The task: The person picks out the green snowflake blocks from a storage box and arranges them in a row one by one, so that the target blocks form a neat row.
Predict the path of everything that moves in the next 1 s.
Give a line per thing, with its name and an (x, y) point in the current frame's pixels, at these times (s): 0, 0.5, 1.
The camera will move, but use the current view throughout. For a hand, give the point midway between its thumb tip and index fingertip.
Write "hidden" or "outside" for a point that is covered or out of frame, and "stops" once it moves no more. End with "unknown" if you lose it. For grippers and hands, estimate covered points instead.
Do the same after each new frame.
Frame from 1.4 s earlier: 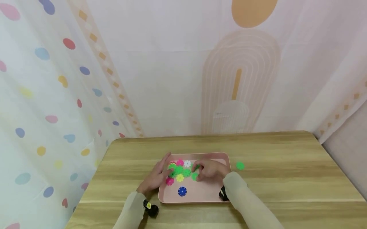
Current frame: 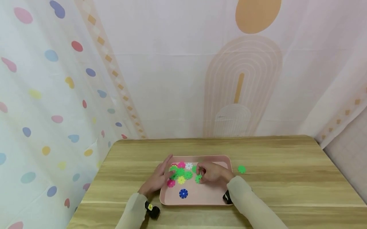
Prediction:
green snowflake block: (198, 179) (199, 178) (202, 165)
right hand: (190, 177) (191, 176) (196, 163)

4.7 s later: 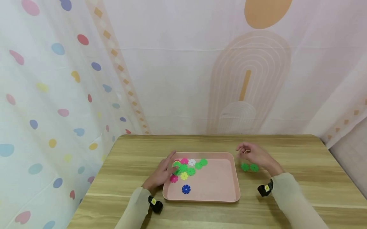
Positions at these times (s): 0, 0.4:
right hand: (227, 152) (206, 154)

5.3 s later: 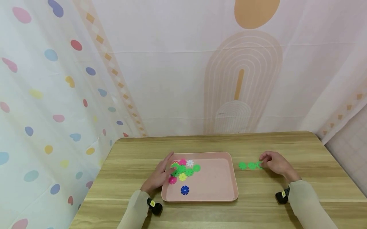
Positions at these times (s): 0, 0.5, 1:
right hand: (250, 162) (237, 156) (213, 156)

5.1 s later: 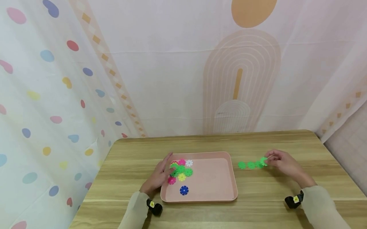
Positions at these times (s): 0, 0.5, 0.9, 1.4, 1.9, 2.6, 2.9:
right hand: (255, 159) (259, 162) (259, 161) (259, 161) (258, 160) (230, 149) unknown

